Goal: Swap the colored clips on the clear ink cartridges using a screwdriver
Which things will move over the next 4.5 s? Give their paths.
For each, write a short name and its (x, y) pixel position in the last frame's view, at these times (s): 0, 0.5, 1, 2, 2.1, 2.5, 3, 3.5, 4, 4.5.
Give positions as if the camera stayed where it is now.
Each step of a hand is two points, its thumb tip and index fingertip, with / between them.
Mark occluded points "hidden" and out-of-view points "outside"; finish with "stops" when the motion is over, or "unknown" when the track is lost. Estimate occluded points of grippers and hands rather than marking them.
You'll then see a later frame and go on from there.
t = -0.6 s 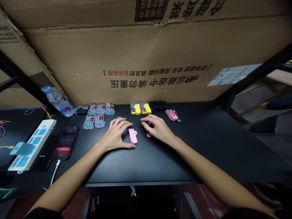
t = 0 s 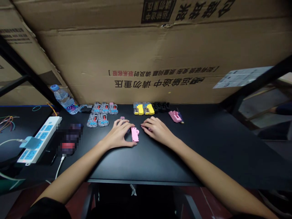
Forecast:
pink plastic clip: (135, 134) (134, 132) (134, 132) (136, 128) (136, 129) (134, 133) stops
small pink ring: (143, 127) (138, 128) (137, 129) hidden hidden hidden hidden hidden hidden hidden
small pink ring: hidden hidden hidden hidden hidden (150, 126) (144, 129) (143, 129) (138, 134) (137, 134)
left hand: (136, 144)/(136, 128) (133, 139)/(137, 125) (135, 138)/(137, 126) (136, 135)/(136, 120) (137, 138)/(137, 121) (136, 140)/(137, 126) stops
right hand: (143, 128)/(140, 127) (138, 127)/(135, 127) (136, 129)/(136, 129) (138, 132)/(136, 123) (137, 132)/(136, 122) (149, 123)/(148, 124) (146, 131)/(144, 132) (143, 129)/(143, 129) (139, 134)/(135, 135) (140, 138)/(135, 137)

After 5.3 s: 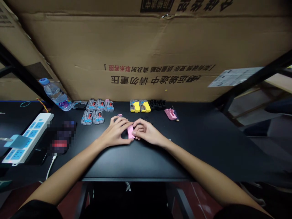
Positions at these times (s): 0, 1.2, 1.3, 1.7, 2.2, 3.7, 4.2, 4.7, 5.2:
clear cartridge with pink cap: (124, 131) (122, 127) (122, 126) (123, 125) (121, 122) (124, 121) stops
pink plastic clip: (131, 133) (132, 131) (133, 132) (140, 123) (136, 115) (132, 121) stops
left hand: (132, 139)/(135, 125) (126, 133)/(126, 119) (126, 133)/(126, 119) (126, 131)/(123, 115) (124, 128)/(125, 116) (127, 127)/(125, 111) stops
right hand: (131, 133)/(134, 128) (135, 135)/(129, 130) (135, 135)/(130, 129) (137, 126)/(135, 121) (134, 112)/(132, 112) (130, 121)/(131, 116) stops

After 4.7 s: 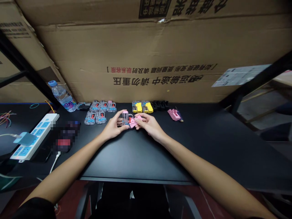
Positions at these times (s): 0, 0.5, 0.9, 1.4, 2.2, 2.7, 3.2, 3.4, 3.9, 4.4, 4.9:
clear cartridge with pink cap: (126, 119) (127, 119) (127, 121) (127, 121) (127, 120) (127, 121) (128, 122) (127, 122) (126, 124) (129, 127) (129, 128)
pink plastic clip: (135, 122) (135, 122) (135, 124) (135, 124) (135, 124) (137, 125) (137, 126) (136, 126) stops
left hand: (130, 127)/(126, 112) (131, 127)/(127, 112) (128, 128)/(130, 112) (128, 128)/(129, 112) (129, 128)/(129, 110) (131, 128)/(129, 112) (130, 130)/(131, 114) (129, 129)/(130, 115) (125, 128)/(132, 123) (128, 129)/(132, 126) (126, 128)/(132, 126)
right hand: (134, 118)/(134, 117) (133, 120)/(133, 117) (134, 125)/(133, 124) (134, 124)/(134, 125) (133, 123)/(134, 124) (132, 127)/(133, 126) (133, 127)/(134, 128) (133, 126)/(133, 128) (136, 125)/(132, 123) (135, 125)/(131, 128) (134, 125)/(130, 128)

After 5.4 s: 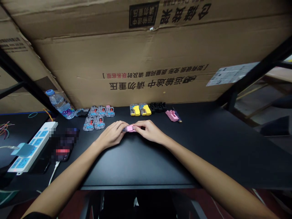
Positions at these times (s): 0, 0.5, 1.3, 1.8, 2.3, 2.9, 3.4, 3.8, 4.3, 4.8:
clear cartridge with pink cap: (127, 129) (123, 126) (123, 125) (123, 123) (124, 124) (125, 124) (125, 124) (125, 122) (127, 130) (124, 124)
pink plastic clip: (134, 129) (132, 127) (135, 126) (135, 124) (134, 126) (134, 127) (134, 127) (134, 123) (132, 129) (134, 122)
small pink ring: hidden hidden hidden hidden hidden hidden hidden (130, 123) (129, 132) (130, 123)
left hand: (124, 131)/(129, 127) (124, 131)/(127, 123) (124, 130)/(125, 122) (127, 130)/(124, 119) (128, 132)/(125, 120) (129, 132)/(125, 120) (129, 132)/(126, 120) (128, 128)/(124, 119) (126, 124)/(126, 123) (124, 123)/(124, 120)
right hand: (133, 127)/(129, 128) (130, 130)/(130, 128) (133, 126)/(133, 128) (131, 124)/(133, 118) (130, 127)/(130, 124) (129, 127)/(130, 124) (129, 128)/(129, 123) (133, 123)/(134, 116) (130, 126)/(128, 118) (131, 123)/(129, 117)

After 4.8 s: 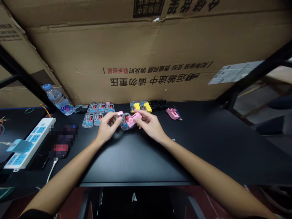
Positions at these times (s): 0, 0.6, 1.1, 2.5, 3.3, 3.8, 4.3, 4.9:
clear cartridge with pink cap: (125, 121) (125, 112) (125, 115) (123, 111) (126, 108) stops
pink plastic clip: (134, 119) (132, 116) (130, 117) (126, 111) (129, 108) stops
clear cartridge with pink cap: (109, 108) (109, 108) (109, 108) (109, 108) (116, 118) (124, 125) (125, 129) (124, 129)
pink plastic clip: (172, 114) (172, 114) (172, 114) (172, 114) (172, 114) (172, 114) (166, 114) (156, 114)
left hand: (124, 120)/(124, 117) (125, 121)/(124, 119) (128, 123)/(121, 126) (95, 115)/(94, 115) (118, 123)/(120, 118) (125, 133)/(124, 117) (126, 135)/(129, 123) (126, 134)/(128, 126)
right hand: (132, 120)/(130, 114) (135, 117)/(138, 113) (132, 119)/(133, 119) (127, 126)/(122, 115) (126, 125)/(121, 116) (133, 123)/(128, 119) (160, 106)/(160, 103) (154, 111)/(154, 112)

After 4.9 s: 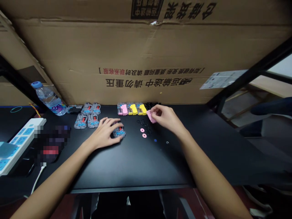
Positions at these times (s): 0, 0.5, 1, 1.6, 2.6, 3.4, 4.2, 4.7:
pink plastic clip: (151, 116) (126, 132) (125, 133) (125, 134) (126, 134) (126, 134) (124, 129) (125, 130)
small pink ring: (142, 130) (141, 130) (140, 129) (136, 130) (128, 131) (128, 130) hidden hidden
left hand: (121, 136)/(123, 127) (128, 140)/(127, 126) (127, 141)/(127, 127) (128, 143)/(128, 128) (128, 144)/(129, 121) (128, 144)/(130, 120) (122, 129)/(125, 119) (127, 138)/(127, 122)
right hand: (150, 114)/(149, 114) (130, 128)/(129, 128) (140, 129)/(141, 130) (133, 129)/(135, 131) (126, 133)/(129, 127) (126, 131)/(129, 128) (127, 133)/(125, 129) (129, 128)/(130, 132)

